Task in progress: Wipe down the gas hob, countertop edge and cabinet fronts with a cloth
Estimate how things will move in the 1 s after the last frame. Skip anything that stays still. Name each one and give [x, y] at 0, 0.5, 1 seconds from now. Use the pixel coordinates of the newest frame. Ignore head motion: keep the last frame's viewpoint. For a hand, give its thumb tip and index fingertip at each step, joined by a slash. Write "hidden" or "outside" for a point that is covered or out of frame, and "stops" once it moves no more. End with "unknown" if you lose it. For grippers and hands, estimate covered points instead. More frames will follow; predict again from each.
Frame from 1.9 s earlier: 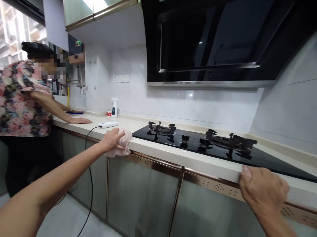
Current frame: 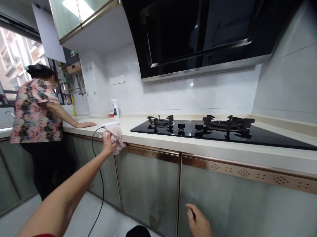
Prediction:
pale pink cloth: [115, 138] [120, 147] [163, 159]
left hand: [117, 142]/[111, 133] [124, 149]/[116, 147] [169, 169]/[164, 157]
right hand: [189, 210]/[184, 208] [182, 207]/[178, 205] [183, 207]/[177, 205]

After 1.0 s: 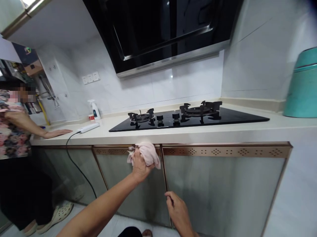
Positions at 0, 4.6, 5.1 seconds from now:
pale pink cloth: [146, 155] hidden [238, 122]
left hand: [153, 164]/[147, 153] [149, 138]/[147, 133] [151, 138]/[148, 133]

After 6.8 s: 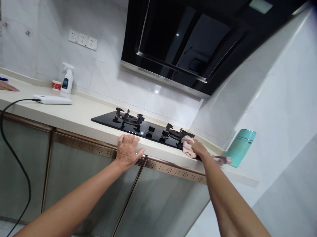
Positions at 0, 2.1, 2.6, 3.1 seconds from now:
pale pink cloth: [192, 149] [144, 133] [123, 124] [104, 116]
left hand: [142, 148]/[140, 140] [149, 136]/[144, 131] unknown
right hand: [188, 141]/[189, 140] [190, 154]/[185, 152] unknown

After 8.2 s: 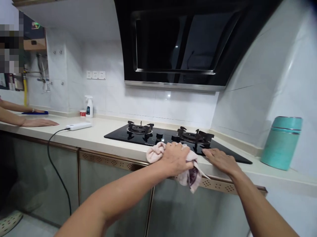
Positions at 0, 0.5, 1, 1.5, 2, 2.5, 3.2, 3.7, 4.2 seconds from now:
pale pink cloth: [181, 165] [195, 164] [177, 161] [217, 169] [265, 189] [147, 173] [242, 194] [229, 208] [161, 225]
left hand: [193, 164]/[187, 152] [197, 175]/[203, 150] [141, 141]/[140, 141] [137, 140]/[135, 140] [140, 142]/[137, 139] [140, 142]/[137, 140] [139, 138]/[136, 137] [138, 139]/[137, 138] [139, 141]/[137, 138]
right hand: [205, 152]/[203, 152] [209, 146]/[207, 144] [155, 149]/[161, 146] [206, 151]/[207, 150] [264, 186]/[292, 193] [139, 175]/[144, 168] [242, 199]/[242, 187] [217, 203]/[233, 208] [168, 211]/[173, 208]

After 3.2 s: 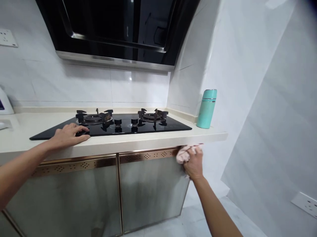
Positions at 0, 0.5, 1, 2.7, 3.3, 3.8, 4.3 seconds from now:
pale pink cloth: [186, 155] [180, 168] [131, 208] [67, 215] [103, 172] [114, 169] [2, 189]
left hand: [89, 133]/[88, 132] [88, 134]/[89, 132] [90, 136]/[90, 133] [45, 205]/[81, 192] [116, 187]/[114, 167] [119, 186]/[121, 164] [22, 199]/[10, 179]
right hand: [186, 158]/[186, 149] [172, 167]/[182, 166] [136, 193]/[140, 187] unknown

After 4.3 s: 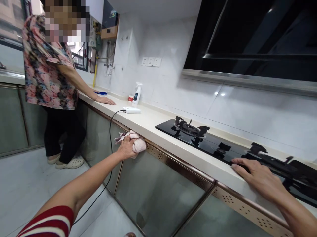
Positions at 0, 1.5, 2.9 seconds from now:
pale pink cloth: [134, 142] [186, 195] [220, 213]
left hand: [137, 153]/[137, 138] [191, 202]/[186, 191] [202, 209]/[204, 206]
right hand: [235, 164]/[232, 163] [250, 164]/[245, 163] [241, 231]/[244, 225]

